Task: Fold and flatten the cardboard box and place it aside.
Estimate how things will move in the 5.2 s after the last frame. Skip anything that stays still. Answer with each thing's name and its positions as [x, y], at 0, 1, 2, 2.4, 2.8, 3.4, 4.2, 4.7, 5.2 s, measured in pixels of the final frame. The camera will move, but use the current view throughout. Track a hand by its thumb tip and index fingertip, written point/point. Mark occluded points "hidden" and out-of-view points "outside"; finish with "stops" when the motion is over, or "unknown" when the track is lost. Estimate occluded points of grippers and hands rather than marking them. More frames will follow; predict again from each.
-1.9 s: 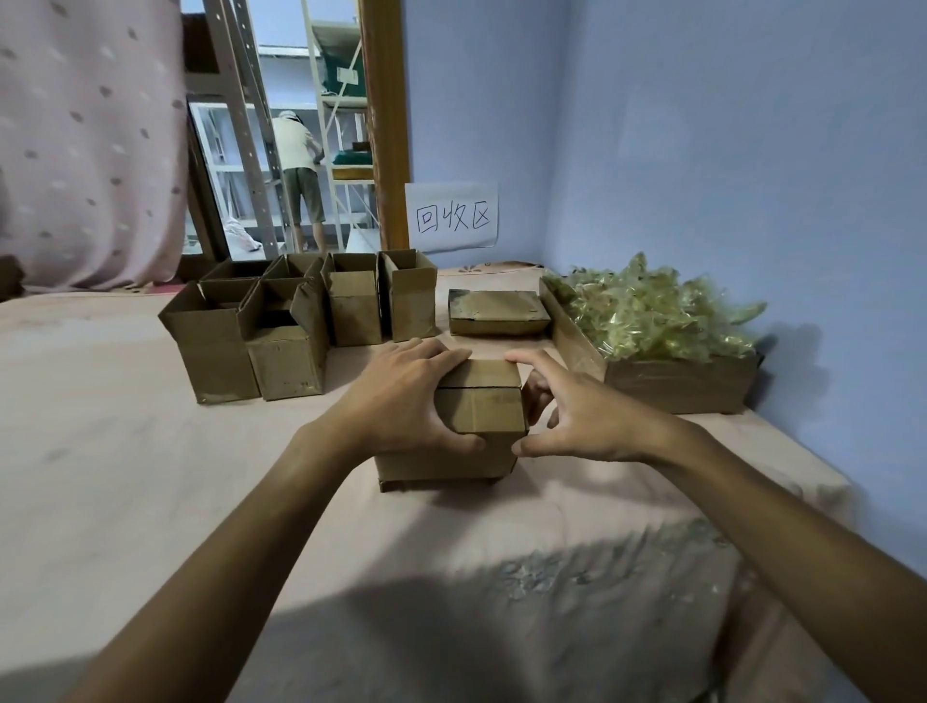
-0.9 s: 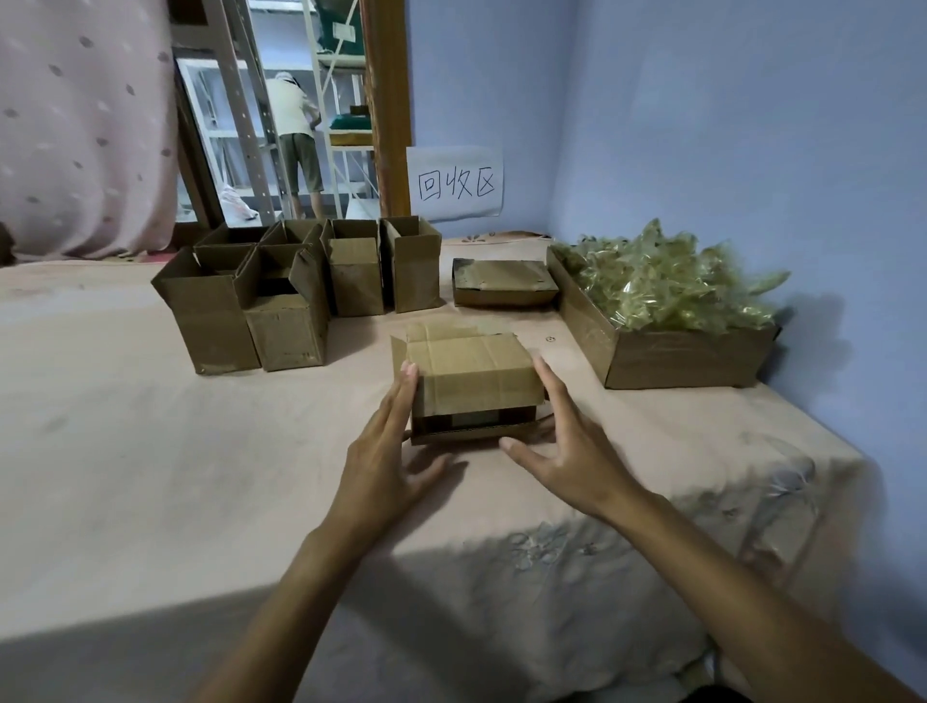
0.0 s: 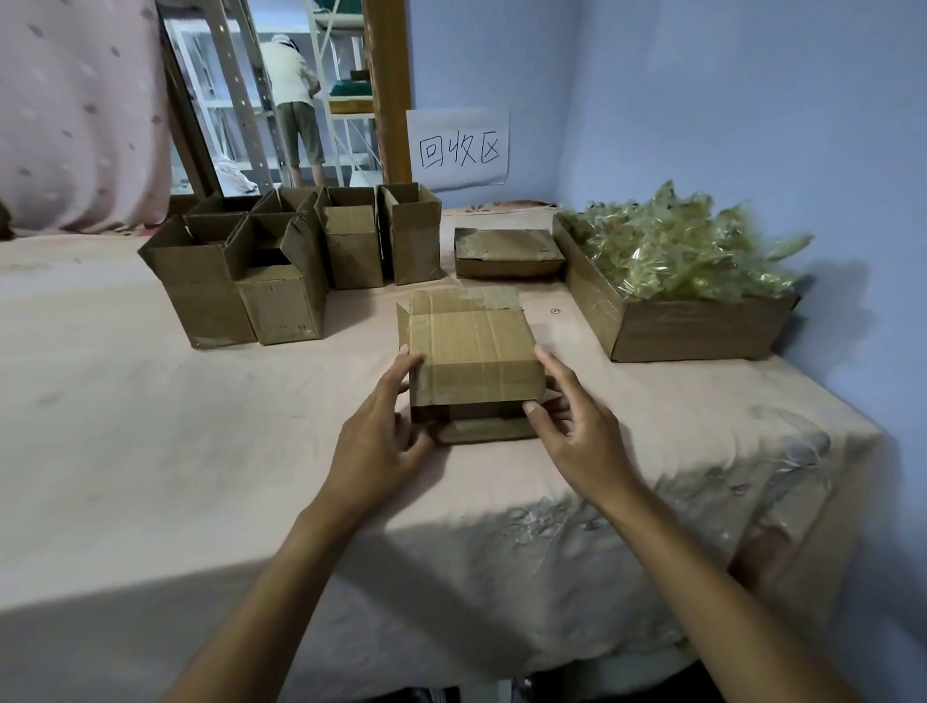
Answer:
small brown cardboard box: [472, 362] [471, 365] [454, 362] [421, 378] [421, 390] [426, 392] [400, 443] [387, 443] [374, 434]
left hand: [442, 424]/[420, 353] [448, 435]/[412, 338] [399, 415]/[373, 331] [382, 447]/[365, 391] [387, 446]/[365, 417] [392, 451]/[370, 416] [404, 473]/[395, 425] [396, 534]/[384, 444] [374, 505]/[375, 453]
right hand: [527, 406]/[540, 347] [492, 386]/[537, 355] [530, 386]/[538, 336] [478, 412]/[479, 380] [467, 410]/[465, 405] [444, 387]/[462, 345] [458, 461]/[492, 435] [441, 520]/[435, 442] [419, 460]/[428, 430]

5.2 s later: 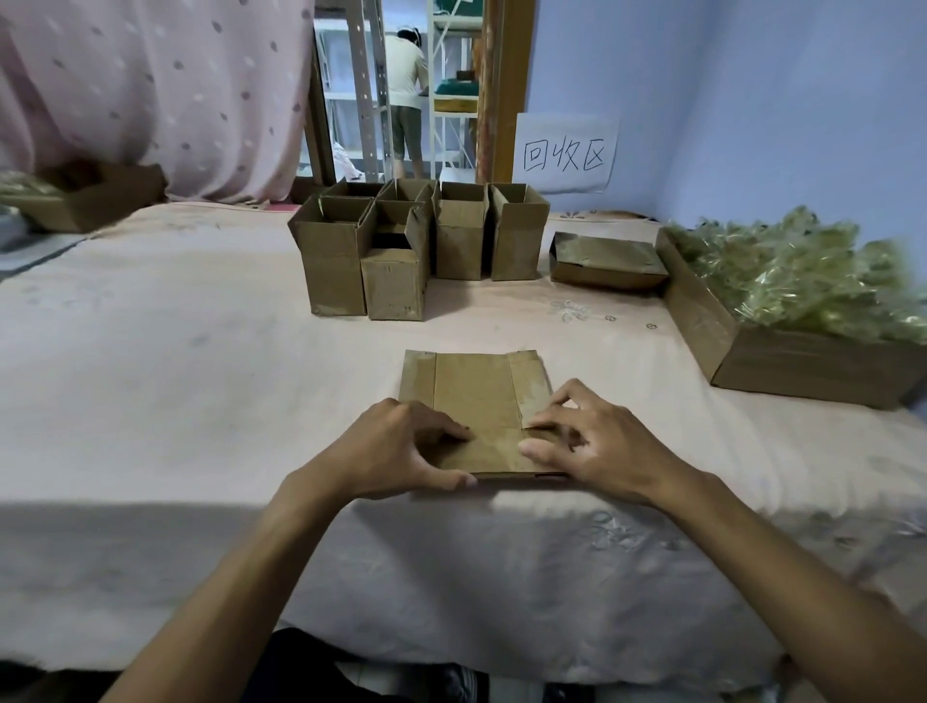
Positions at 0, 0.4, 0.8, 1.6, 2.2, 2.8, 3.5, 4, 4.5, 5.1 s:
small brown cardboard box: [478, 413] [477, 408] [476, 413] [513, 400] [562, 315] [617, 213] [597, 266] [602, 283] [598, 284] [607, 279]
left hand: [474, 477]/[472, 431] [472, 479]/[464, 433] [476, 486]/[466, 427] [471, 440]/[454, 389] [526, 341]/[510, 292] [615, 251]/[583, 203] [596, 287]/[568, 263] [588, 319]/[562, 275] [585, 303]/[565, 287] [584, 343]/[565, 337]
right hand: [523, 443]/[524, 419] [526, 412]/[536, 383] [519, 422]/[525, 391] [563, 436]/[570, 396] [612, 344]/[621, 307] [665, 227]/[671, 214] [632, 282]/[641, 278] [629, 308]/[643, 314] [617, 307]/[615, 311] [630, 318]/[647, 308]

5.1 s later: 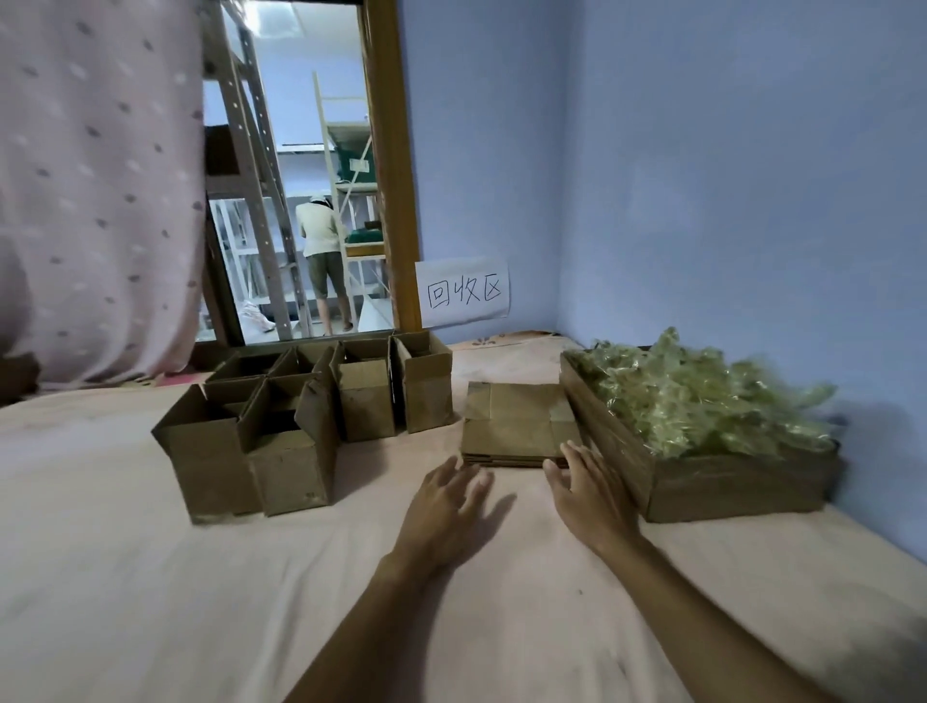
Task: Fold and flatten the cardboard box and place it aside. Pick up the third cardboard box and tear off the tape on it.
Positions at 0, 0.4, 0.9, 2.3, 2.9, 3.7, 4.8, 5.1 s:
taped brown cardboard box: [293, 449] [293, 449] [293, 449] [294, 449] [311, 448] [360, 479] [500, 555] [504, 559]
tall brown cardboard box: [211, 455] [211, 455] [211, 455] [214, 456] [218, 451] [220, 500] [241, 601] [239, 597]
left hand: [508, 505]/[489, 496] [376, 556]/[360, 509] [158, 500]/[144, 452] [203, 471]/[168, 418] [246, 471]/[185, 417] [238, 540]/[150, 479] [263, 676]/[139, 610] [418, 666]/[389, 586]
right hand: [551, 462]/[565, 443] [499, 493]/[510, 464] [325, 448]/[349, 399] [255, 467]/[293, 394] [282, 480]/[314, 410] [340, 502]/[367, 418] [501, 615]/[563, 499] [530, 659]/[588, 546]

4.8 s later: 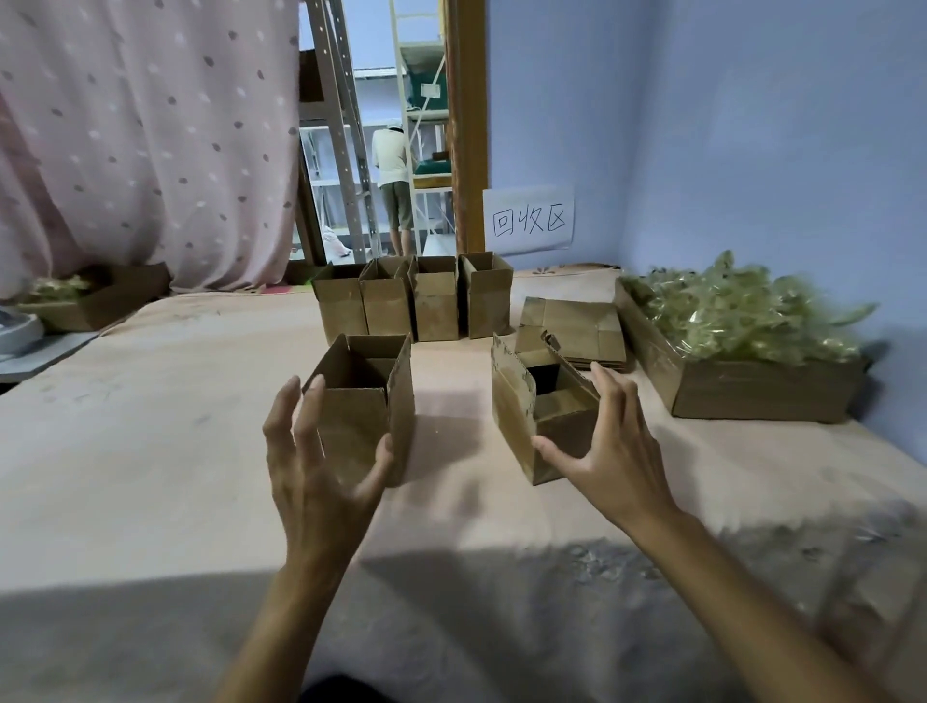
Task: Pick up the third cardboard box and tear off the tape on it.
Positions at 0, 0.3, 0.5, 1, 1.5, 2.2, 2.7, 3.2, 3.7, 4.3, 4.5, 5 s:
taped brown cardboard box: [542, 407] [545, 410] [545, 410] [544, 408] [554, 395] [564, 437] [587, 434] [609, 408] [630, 428] [549, 445] stops
left hand: [385, 435]/[318, 382] [479, 450]/[462, 402] [497, 412]/[484, 382] [492, 382]/[503, 378] [492, 419]/[487, 399] [546, 504]/[526, 394] [590, 485]/[550, 388] [630, 457]/[609, 356] [654, 486]/[638, 379] [566, 502]/[564, 391] [570, 492]/[560, 387] [567, 488]/[564, 383]
right hand: [539, 439]/[595, 366] [557, 472]/[611, 405] [560, 475]/[615, 414] [560, 489]/[577, 450] [582, 466]/[616, 414] [656, 423]/[634, 402] [638, 445]/[649, 408] [675, 436]/[683, 407] [684, 439]/[679, 381] [589, 443]/[586, 412] [583, 426]/[582, 407] [589, 421]/[584, 401]

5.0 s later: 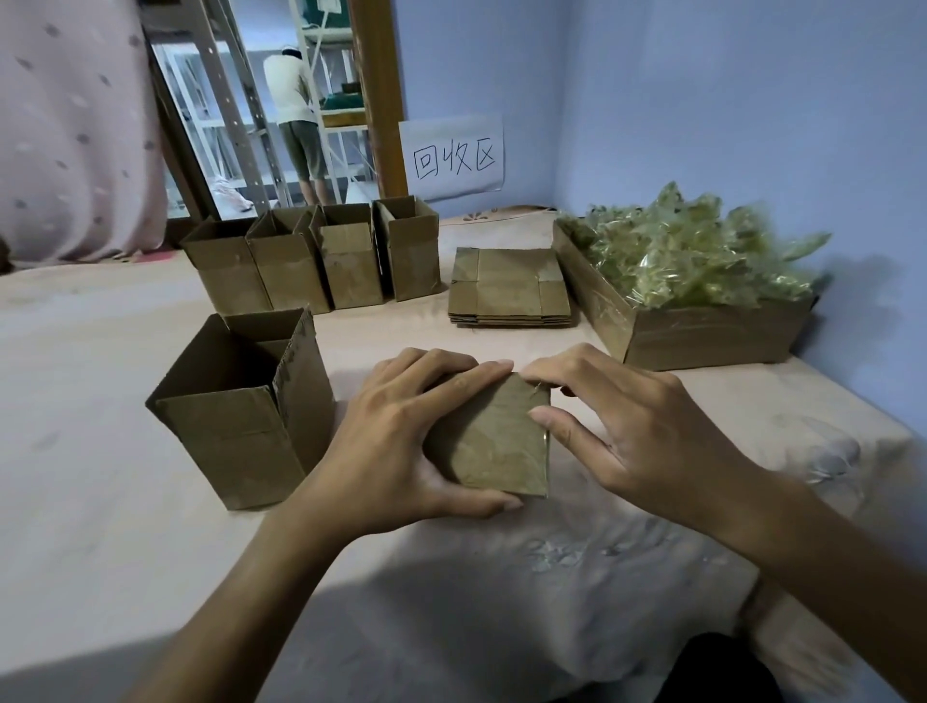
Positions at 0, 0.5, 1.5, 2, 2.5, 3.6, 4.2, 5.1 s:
taped brown cardboard box: [488, 435] [499, 426] [512, 428] [510, 429] [515, 432] [512, 436] [508, 421] [512, 419]
left hand: [518, 499]/[506, 361] [528, 495]/[523, 355] [533, 493]/[541, 357] [537, 492]/[534, 356] [543, 495]/[542, 358] [539, 497]/[540, 360] [536, 474]/[529, 346] [543, 460]/[512, 339]
right hand: [540, 408]/[531, 382] [551, 376]/[557, 378] [578, 389]/[580, 391] [570, 404]/[558, 395] [564, 413]/[575, 408] [575, 439]/[579, 438] [594, 443]/[557, 395] [581, 436]/[566, 408]

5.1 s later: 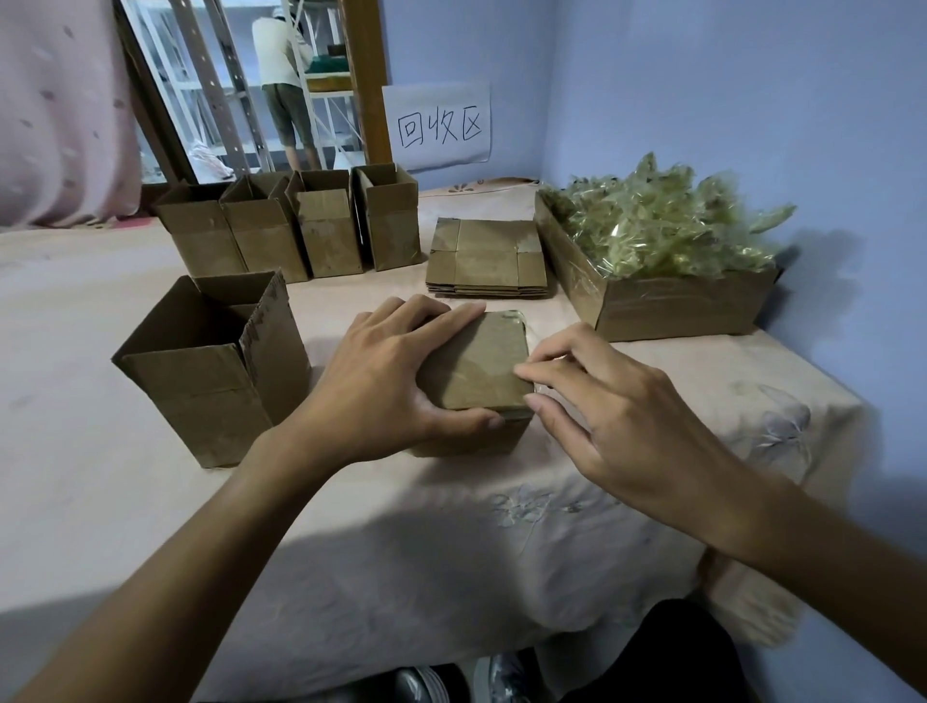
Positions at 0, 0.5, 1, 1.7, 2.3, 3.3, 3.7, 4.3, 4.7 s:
left hand: [499, 415]/[477, 302] [500, 411]/[475, 302] [501, 424]/[483, 307] [495, 406]/[479, 299] [495, 419]/[483, 306] [494, 405]/[483, 300] [491, 415]/[480, 305] [490, 421]/[476, 309] [489, 433]/[473, 316]
right hand: [536, 393]/[524, 367] [526, 400]/[537, 374] [515, 421]/[539, 403] [529, 415]/[539, 396] [533, 393]/[548, 408] [545, 409]/[542, 370] [567, 392]/[552, 357] [529, 355]/[554, 385] [547, 385]/[534, 389]

